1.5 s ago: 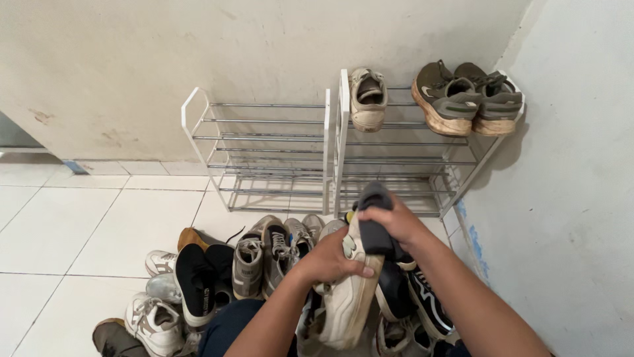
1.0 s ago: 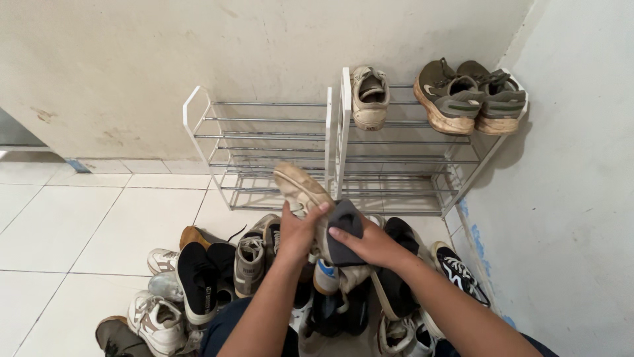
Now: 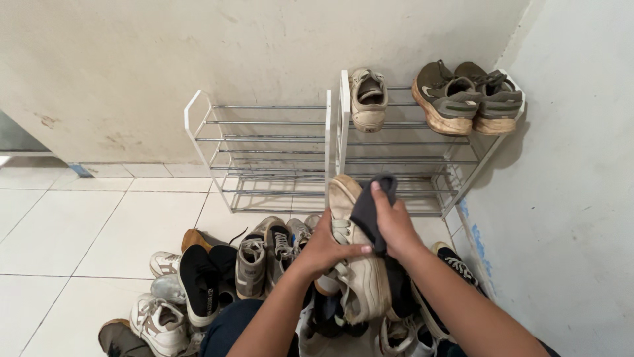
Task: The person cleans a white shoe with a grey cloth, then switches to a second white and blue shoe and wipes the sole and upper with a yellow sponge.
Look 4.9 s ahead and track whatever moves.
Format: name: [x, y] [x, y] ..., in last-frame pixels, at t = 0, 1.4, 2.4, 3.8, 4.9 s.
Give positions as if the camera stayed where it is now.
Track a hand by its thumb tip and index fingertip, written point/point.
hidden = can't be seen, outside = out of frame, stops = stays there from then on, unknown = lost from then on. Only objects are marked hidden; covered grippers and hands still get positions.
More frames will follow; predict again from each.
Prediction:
off-white lace-up sneaker: [359, 256] [340, 233] [303, 221] [304, 194] [311, 199]
grey and yellow cleaning cloth: [371, 210] [352, 238] [355, 266] [364, 214] [367, 220]
left hand: [369, 253]/[333, 204] [338, 211]/[332, 194] [279, 196]/[301, 188] [305, 196]/[305, 192] [320, 209]/[312, 194]
right hand: [377, 185]/[367, 204] [340, 239]/[344, 197] [338, 273]/[334, 233] [347, 223]/[359, 173] [374, 193]/[360, 179]

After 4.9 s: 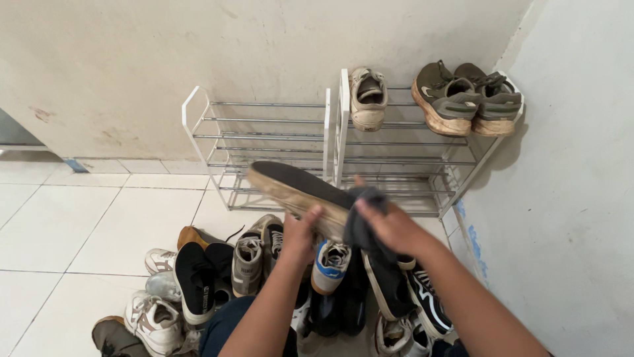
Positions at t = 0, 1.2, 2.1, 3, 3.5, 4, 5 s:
off-white lace-up sneaker: [309, 198] [361, 273] [357, 264] [362, 225] [363, 251] [348, 266] [366, 230]
grey and yellow cleaning cloth: [365, 220] [369, 207] [368, 214] [420, 169] [390, 191] [370, 211] [409, 202]
left hand: [318, 209]/[310, 193] [360, 268]/[367, 234] [371, 274]/[353, 234] [346, 213]/[370, 232] [351, 226]/[350, 243] [347, 235]/[345, 237] [344, 223]/[353, 237]
right hand: [372, 193]/[358, 179] [365, 206]/[361, 180] [357, 220]/[353, 184] [416, 170]/[422, 163] [369, 213]/[369, 183] [350, 242]/[345, 215] [418, 180]/[395, 176]

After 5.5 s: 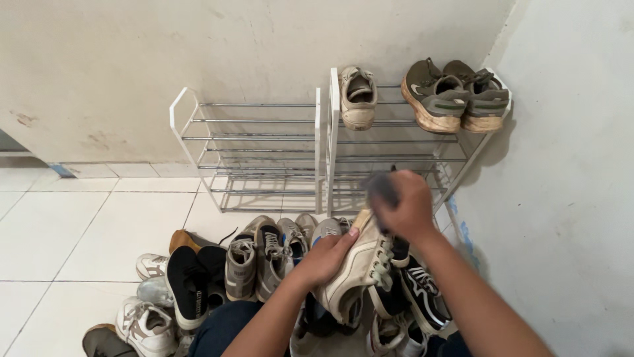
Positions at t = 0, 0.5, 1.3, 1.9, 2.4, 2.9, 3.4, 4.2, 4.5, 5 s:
off-white lace-up sneaker: [361, 258] [370, 247] [333, 212] [288, 186] [274, 202] [270, 209] [258, 210] [324, 216] [321, 215] [315, 217]
grey and yellow cleaning cloth: [383, 193] [410, 177] [367, 205] [343, 223] [391, 194] [399, 263] [323, 319] [386, 289] [408, 310] [390, 287]
left hand: [352, 232]/[351, 249] [356, 227]/[361, 245] [307, 201]/[342, 208] [270, 201]/[290, 191] [233, 194]/[290, 179] [230, 208]/[269, 180] [223, 219]/[240, 193] [301, 205]/[338, 201] [296, 204]/[337, 198] [280, 201]/[328, 191]
right hand: [385, 179]/[385, 179] [404, 173]/[404, 165] [367, 201]/[354, 206] [327, 252]/[334, 222] [384, 202]/[381, 189] [363, 246]/[377, 220] [296, 287]/[292, 284] [350, 265]/[361, 260] [372, 291]/[375, 282] [369, 273]/[353, 250]

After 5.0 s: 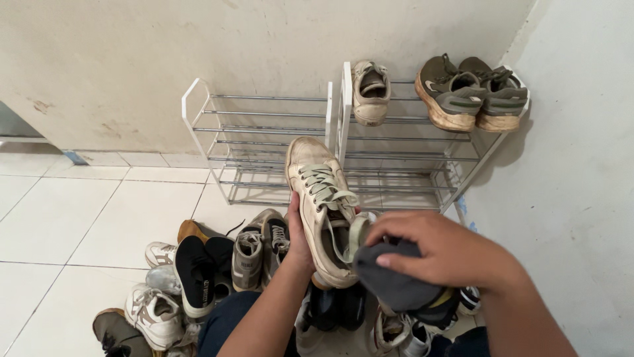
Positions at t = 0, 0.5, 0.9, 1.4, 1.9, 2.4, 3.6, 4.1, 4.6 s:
off-white lace-up sneaker: [324, 210] [324, 208] [338, 215] [342, 221] [341, 223] [336, 221] [373, 242] [369, 238] [345, 231]
grey and yellow cleaning cloth: [401, 283] [388, 281] [399, 302] [421, 330] [414, 322] [405, 267] [396, 180] [408, 156] [353, 181]
left hand: [289, 193]/[338, 184] [299, 188]/[341, 189] [320, 194]/[353, 201] [326, 193]/[356, 203] [323, 192]/[357, 204] [315, 189]/[350, 196] [376, 237]/[343, 221] [344, 209]/[374, 217] [339, 213]/[345, 202]
right hand: [380, 267]/[364, 244] [367, 271]/[350, 245] [355, 268]/[361, 263] [376, 294]/[354, 285] [380, 285]/[353, 263] [383, 248]/[378, 231] [381, 189]/[401, 162] [412, 172]/[409, 148] [352, 210]/[351, 176]

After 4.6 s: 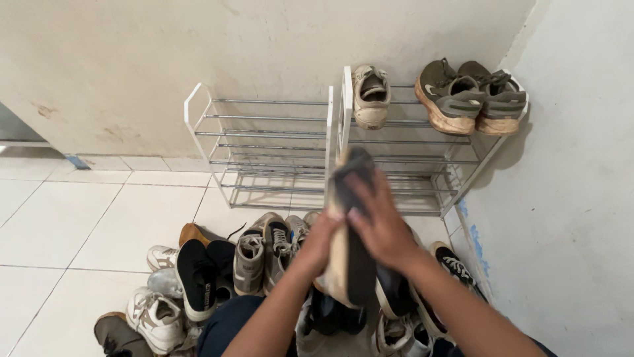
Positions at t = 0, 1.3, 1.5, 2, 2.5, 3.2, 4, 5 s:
off-white lace-up sneaker: [347, 233] [344, 226] [297, 196] [317, 212] [341, 219] [334, 207] [346, 216] [351, 219]
grey and yellow cleaning cloth: [355, 183] [352, 196] [325, 235] [342, 220] [362, 194] [325, 220] [377, 196] [382, 174]
left hand: [340, 216]/[347, 204] [337, 210]/[331, 193] [280, 194]/[289, 191] [285, 201]/[318, 195] [315, 192]/[350, 201] [317, 200]/[330, 192] [318, 200]/[352, 197] [324, 201]/[355, 201]
right hand: [353, 212]/[352, 179] [349, 210]/[357, 176] [325, 258]/[339, 216] [334, 233]/[354, 187] [359, 207]/[369, 182] [326, 256]/[314, 222] [380, 208]/[375, 178] [375, 189]/[371, 183]

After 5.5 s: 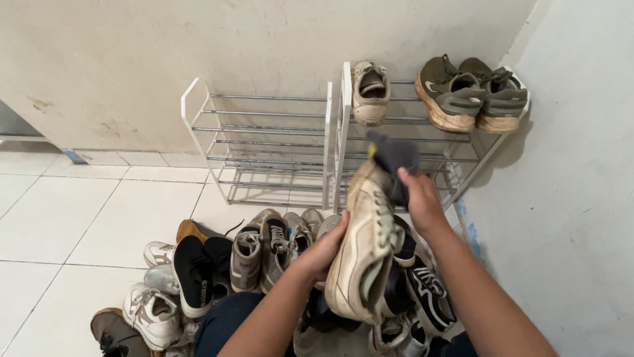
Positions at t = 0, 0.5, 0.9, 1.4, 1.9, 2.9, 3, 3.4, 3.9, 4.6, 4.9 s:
off-white lace-up sneaker: [364, 243] [370, 261] [331, 203] [367, 269] [363, 256] [308, 198] [323, 203] [358, 207] [376, 153] [369, 105] [371, 105]
grey and yellow cleaning cloth: [393, 164] [376, 193] [324, 250] [393, 201] [353, 213] [368, 294] [358, 282] [375, 295] [371, 213] [368, 175] [372, 174]
left hand: [348, 213]/[377, 229] [359, 221]/[376, 223] [310, 198]/[346, 202] [367, 227]/[374, 225] [354, 225]/[370, 227] [276, 197]/[303, 182] [291, 202]/[318, 191] [332, 220]/[337, 212] [354, 175]/[336, 142] [342, 145]/[342, 136] [342, 142]/[341, 133]
right hand: [410, 164]/[397, 157] [382, 193]/[371, 181] [336, 274]/[321, 269] [400, 179]/[390, 162] [366, 220]/[346, 196] [344, 281]/[341, 210] [340, 274]/[346, 216] [366, 271]/[385, 252] [370, 189]/[390, 170] [362, 148]/[380, 128] [368, 148]/[385, 129]

